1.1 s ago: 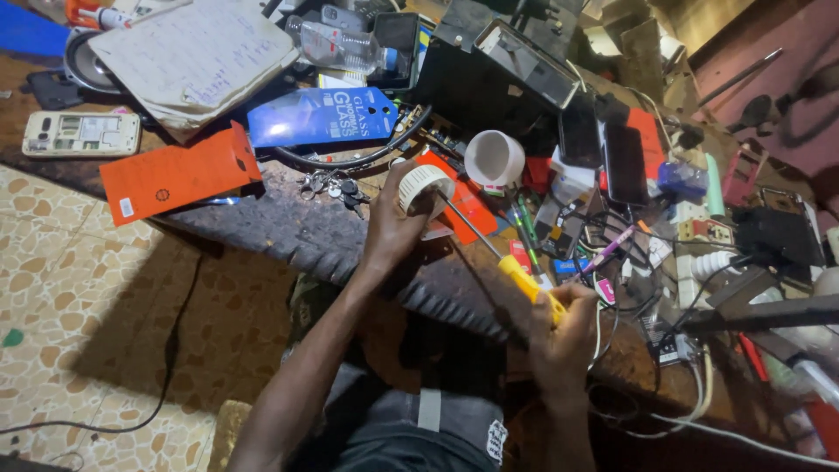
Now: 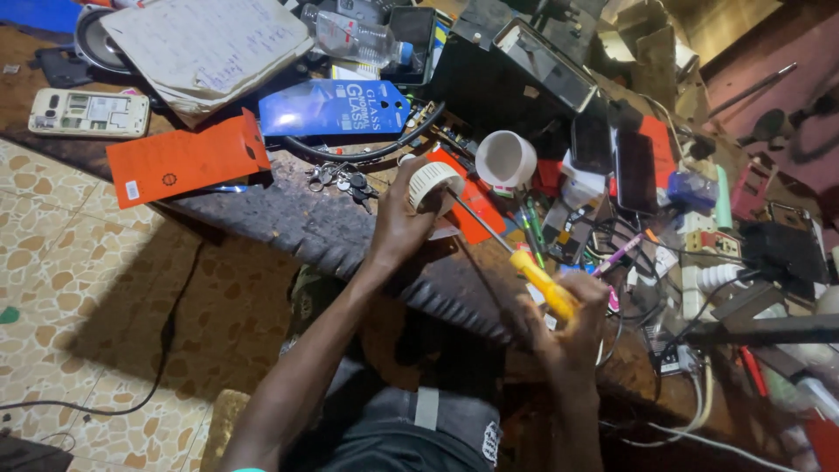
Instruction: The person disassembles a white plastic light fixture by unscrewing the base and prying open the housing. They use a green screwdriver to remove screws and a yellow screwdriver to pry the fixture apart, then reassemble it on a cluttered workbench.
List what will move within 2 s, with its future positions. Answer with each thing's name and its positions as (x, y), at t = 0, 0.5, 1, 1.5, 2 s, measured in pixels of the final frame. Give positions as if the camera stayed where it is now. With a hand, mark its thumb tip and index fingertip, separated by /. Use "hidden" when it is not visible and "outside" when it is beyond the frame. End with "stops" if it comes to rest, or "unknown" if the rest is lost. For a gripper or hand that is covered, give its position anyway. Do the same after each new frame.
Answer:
right hand: (543, 300)/(556, 288) (552, 282)/(569, 290) (552, 293)/(589, 285) (565, 292)/(575, 286) (573, 285)/(566, 276)

